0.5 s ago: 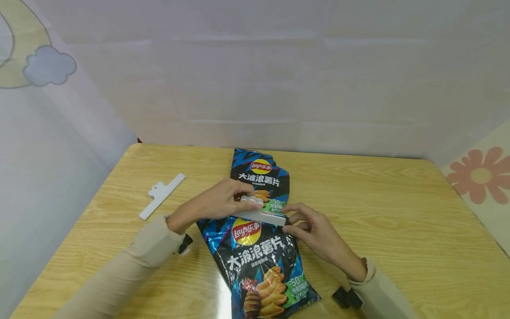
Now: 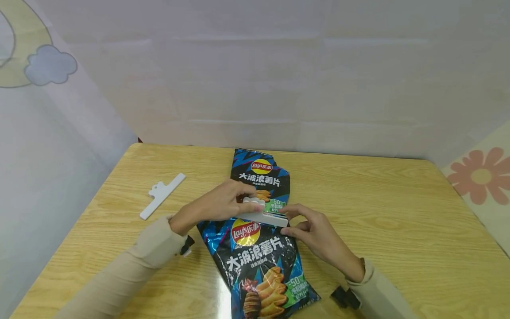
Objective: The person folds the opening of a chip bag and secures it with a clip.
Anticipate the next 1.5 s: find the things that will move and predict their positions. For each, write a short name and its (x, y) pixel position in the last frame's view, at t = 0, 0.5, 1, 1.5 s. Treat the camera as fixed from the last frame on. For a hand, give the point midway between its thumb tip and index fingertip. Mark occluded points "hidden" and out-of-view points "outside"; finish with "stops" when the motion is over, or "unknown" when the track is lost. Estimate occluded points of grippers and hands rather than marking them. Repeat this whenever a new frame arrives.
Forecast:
right hand: (287, 222) (287, 222) (288, 223) (289, 236)

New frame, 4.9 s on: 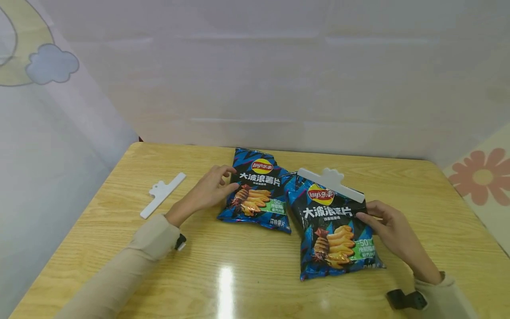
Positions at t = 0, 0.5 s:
blue Lay's chip bag: (332, 226) (340, 212)
white plastic bag clip: (331, 183) (343, 173)
right hand: (364, 214) (373, 204)

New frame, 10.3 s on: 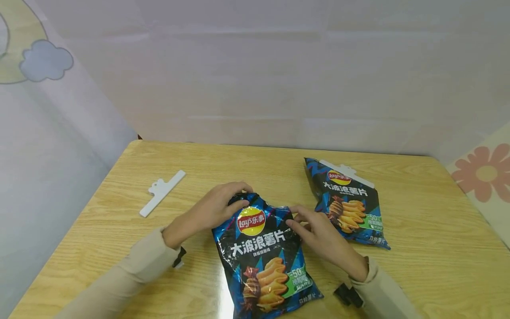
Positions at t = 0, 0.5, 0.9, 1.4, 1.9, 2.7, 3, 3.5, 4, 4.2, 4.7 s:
left hand: (256, 198) (254, 200) (250, 204) (248, 207) (253, 207) (251, 207) (251, 209) (249, 210) (251, 207) (249, 203) (238, 197)
right hand: (292, 218) (293, 220) (294, 224) (293, 228) (289, 229) (287, 228) (284, 226) (277, 225) stops

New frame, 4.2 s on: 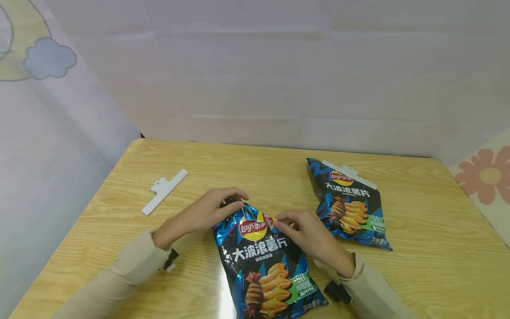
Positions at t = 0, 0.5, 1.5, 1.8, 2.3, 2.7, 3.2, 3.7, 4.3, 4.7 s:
left hand: (251, 203) (240, 196) (217, 190) (210, 188) (197, 185) (186, 181) (178, 179) (171, 179) stops

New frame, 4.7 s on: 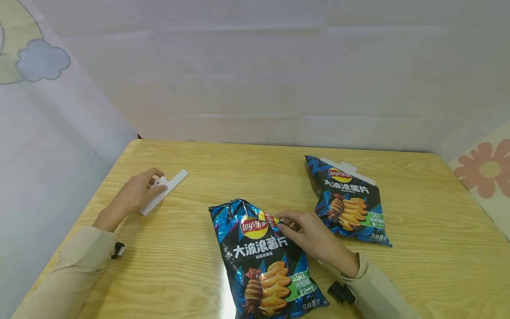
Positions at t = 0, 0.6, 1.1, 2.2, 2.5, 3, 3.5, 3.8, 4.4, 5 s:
white plastic bag clip: (163, 191) (165, 191) (170, 189) (183, 184) (186, 187) (191, 189) (201, 192) (206, 194) (218, 204) (223, 209)
left hand: (170, 182) (172, 180) (178, 178) (190, 175) (192, 177) (197, 179) (208, 184) (214, 187) (229, 196) (236, 200)

